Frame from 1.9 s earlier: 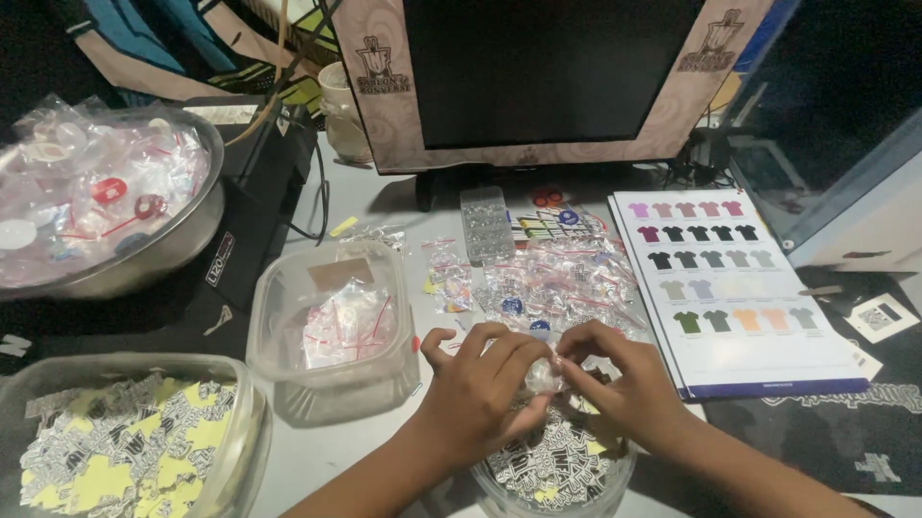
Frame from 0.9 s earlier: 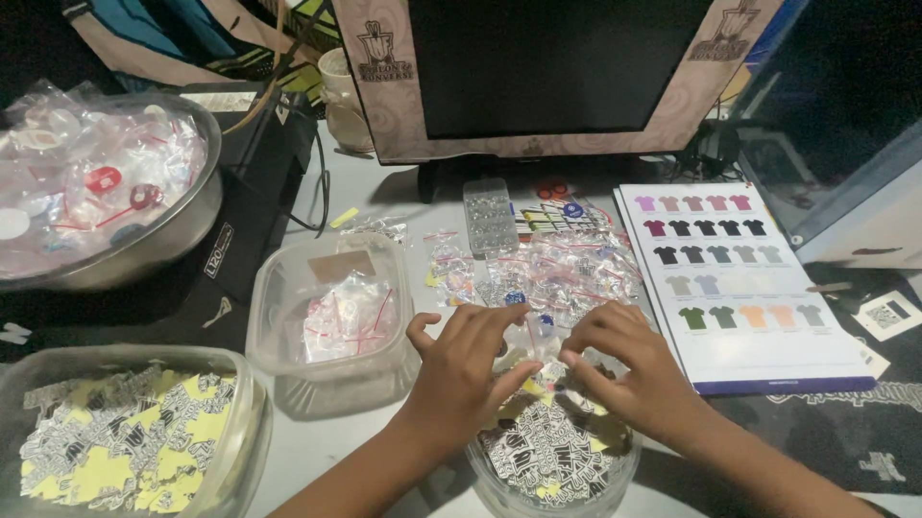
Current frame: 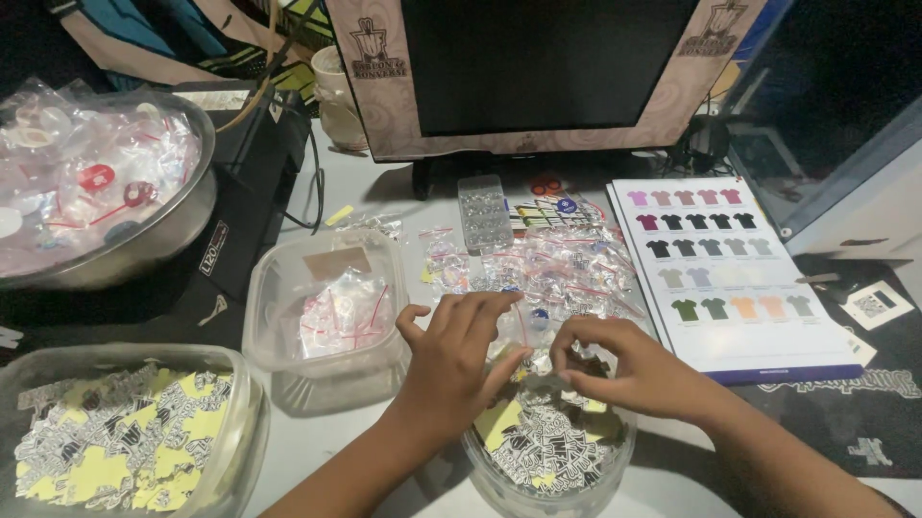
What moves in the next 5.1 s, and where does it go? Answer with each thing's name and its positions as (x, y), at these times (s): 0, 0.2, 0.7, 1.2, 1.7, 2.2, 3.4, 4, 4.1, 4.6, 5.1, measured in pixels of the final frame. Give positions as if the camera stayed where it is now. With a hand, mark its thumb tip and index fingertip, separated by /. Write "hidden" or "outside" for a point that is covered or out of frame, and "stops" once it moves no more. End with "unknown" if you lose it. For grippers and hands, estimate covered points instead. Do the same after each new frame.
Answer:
small clear zip bag with flower charm: (510, 328) (510, 326) (527, 341) (529, 344) (529, 341) (529, 339) (530, 336) (527, 333) (527, 334) (537, 347) (536, 340)
black-and-white logo sticker: (553, 377) (556, 364) (562, 340) (560, 343) (563, 342) (558, 342) (563, 350) (558, 356) (558, 354) (550, 356) (548, 343)
left hand: (526, 351)/(516, 302) (523, 351)/(513, 297) (534, 367)/(529, 315) (542, 371)/(534, 322) (545, 366)/(527, 319) (546, 366)/(531, 316) (542, 357)/(531, 312) (538, 351)/(523, 305) (539, 354)/(524, 307) (542, 360)/(535, 318) (546, 363)/(529, 310)
right hand: (561, 374)/(561, 377) (569, 349)/(570, 344) (572, 326)/(569, 311) (574, 324)/(571, 313) (576, 337)/(571, 318) (570, 325)/(561, 314) (564, 335)/(572, 337) (561, 343)/(564, 342) (562, 340)/(556, 337) (555, 356)/(549, 357) (568, 345)/(585, 343)

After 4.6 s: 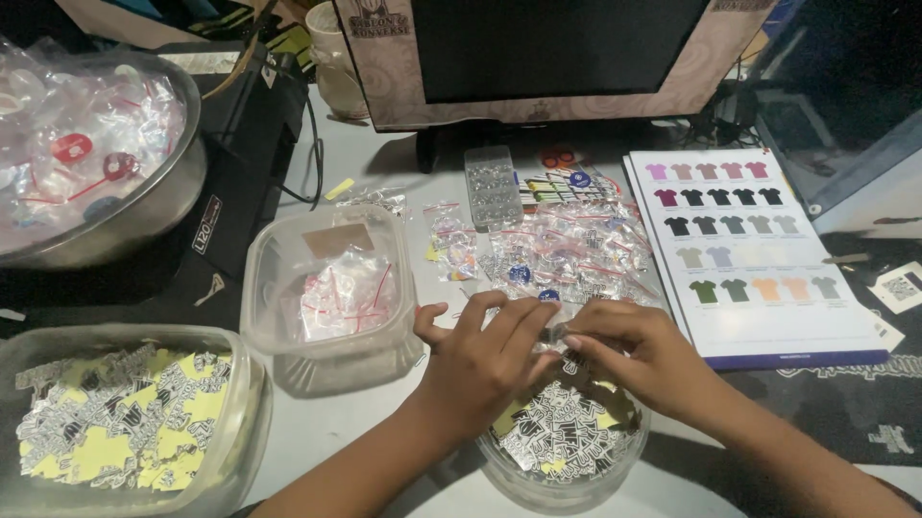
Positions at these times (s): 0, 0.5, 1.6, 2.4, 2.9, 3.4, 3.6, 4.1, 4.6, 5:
black-and-white logo sticker: (562, 342) (561, 330) (582, 333) (591, 341) (594, 339) (588, 337) (569, 334) (570, 342) stops
left hand: (553, 348)/(547, 304) (559, 351)/(542, 296) (556, 348)/(546, 300) (562, 353)/(561, 314) (560, 352)/(564, 316) (557, 350)/(561, 311) (557, 349)/(555, 307) (561, 359)/(562, 316) stops
right hand: (568, 344)/(561, 343) (583, 332)/(601, 331) (563, 343)/(572, 348) (572, 349)/(587, 357) (574, 346)/(576, 349) (570, 346)/(568, 348) (576, 338)/(579, 356) (574, 341)/(578, 349) (573, 345)/(572, 332) (572, 351)/(578, 347)

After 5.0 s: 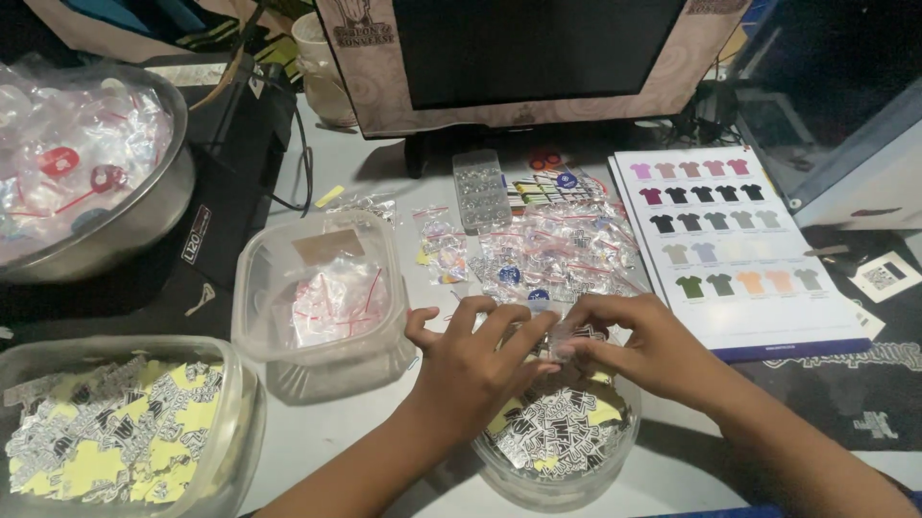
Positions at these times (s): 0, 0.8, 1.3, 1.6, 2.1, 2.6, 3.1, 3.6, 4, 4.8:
small clear zip bag with flower charm: (546, 340) (529, 334) (525, 338) (526, 344) (527, 337) (536, 335) (545, 332) (555, 344) (548, 339) (540, 328)
left hand: (543, 358)/(545, 317) (551, 355)/(537, 300) (551, 358)/(533, 325) (557, 363)/(533, 333) (546, 358)/(526, 322) (540, 342)/(535, 324) (527, 331)/(545, 323) (536, 339)/(555, 333) (530, 331)/(544, 344) (515, 318)/(497, 358)
right hand: (560, 348)/(566, 344) (556, 334)/(556, 331) (561, 338)/(568, 332) (562, 342)/(576, 338) (566, 335)/(553, 328) (555, 337)/(568, 334) (565, 331)/(575, 327) (556, 351)/(574, 339) (572, 339)/(570, 333) (566, 327)/(569, 322)

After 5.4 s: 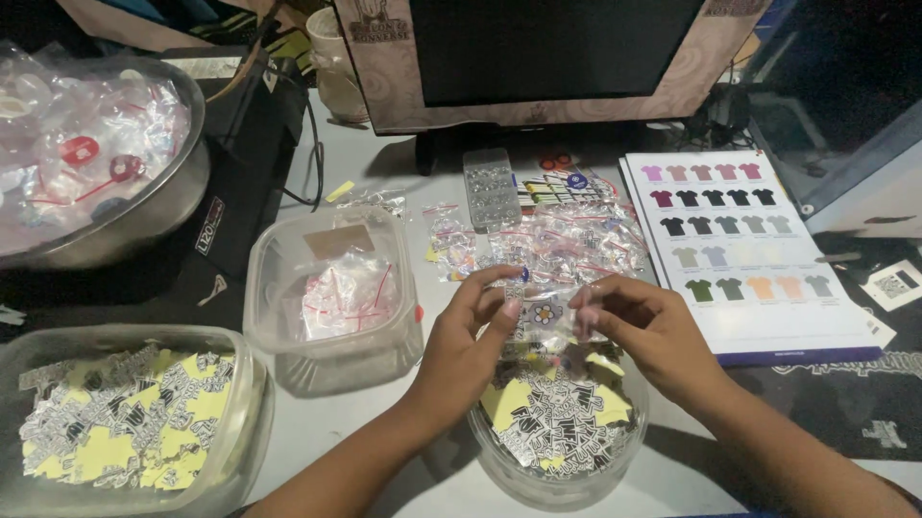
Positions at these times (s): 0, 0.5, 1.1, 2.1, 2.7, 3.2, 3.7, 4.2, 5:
small clear zip bag with flower charm: (545, 314) (551, 341) (520, 324) (533, 329) (541, 332) (548, 345) (534, 330) (541, 342) (533, 347)
left hand: (512, 304)/(519, 272) (566, 372)/(548, 312) (510, 326)/(537, 306) (545, 358)/(532, 305) (548, 356)/(543, 312) (557, 364)/(553, 316) (516, 333)/(525, 307) (526, 345)/(536, 309) (526, 338)/(526, 326)
right hand: (578, 315)/(571, 306) (562, 348)/(567, 304) (561, 415)/(569, 384) (554, 318)/(563, 316) (554, 345)/(561, 331) (562, 338)/(551, 337) (545, 335)/(555, 327) (548, 342)/(568, 341) (552, 335)/(552, 343)

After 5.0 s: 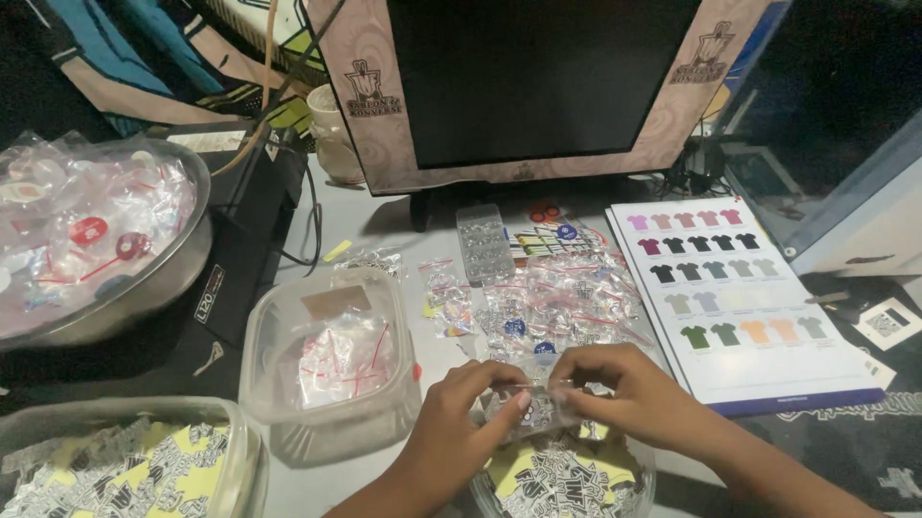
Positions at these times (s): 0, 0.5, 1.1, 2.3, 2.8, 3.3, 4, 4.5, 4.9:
small clear zip bag with flower charm: (533, 407) (538, 398) (537, 397) (539, 385) (594, 343) (566, 319) hidden hidden hidden
left hand: (525, 399)/(524, 385) (531, 406)/(528, 355) (530, 406)/(525, 355) (514, 383)/(515, 353) (500, 372)/(501, 342) (501, 370)/(499, 334) (419, 346)/(401, 313) (357, 313)/(343, 331) (387, 352)/(375, 348)
right hand: (552, 394)/(552, 402) (544, 397)/(563, 402) (552, 397)/(557, 404) (567, 366)/(564, 378) (594, 331)/(583, 299) (586, 322)/(589, 321) (554, 352)/(535, 322) (569, 329)/(560, 289) (573, 327)/(568, 297)

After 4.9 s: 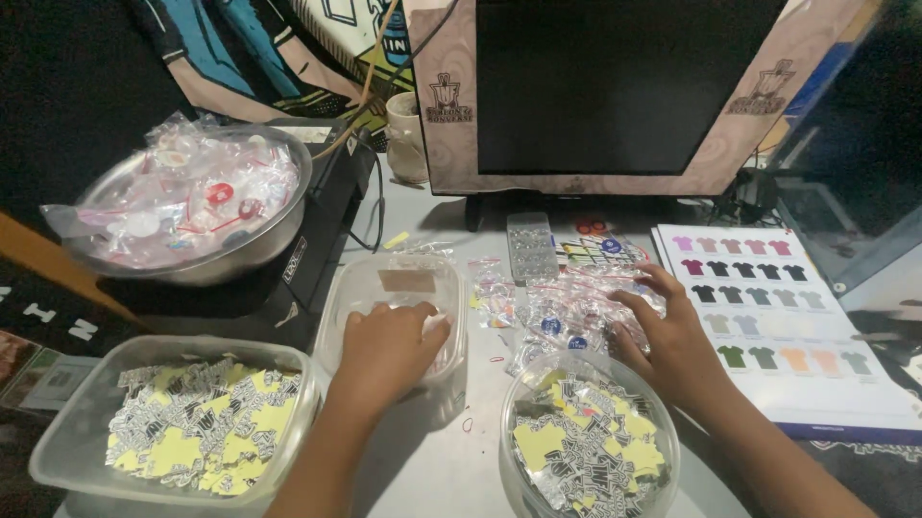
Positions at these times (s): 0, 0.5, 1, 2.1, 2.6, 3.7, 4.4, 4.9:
empty clear zip bag with red strip: hidden hidden (461, 322) (575, 380) (579, 394) (565, 370) (571, 378) (551, 370)
left hand: (445, 323)/(432, 321) (455, 301)/(433, 327) (470, 332)/(479, 301) (564, 386)/(568, 375) (577, 409)/(573, 399) (545, 365)/(541, 335) (582, 403)/(560, 358) (575, 398)/(553, 356)
right hand: (615, 324)/(612, 296) (619, 324)/(616, 298) (625, 338)/(626, 311) (595, 376)/(590, 366) (576, 410)/(575, 402) (598, 376)/(587, 361) (598, 376)/(592, 367) (559, 451)/(584, 425)

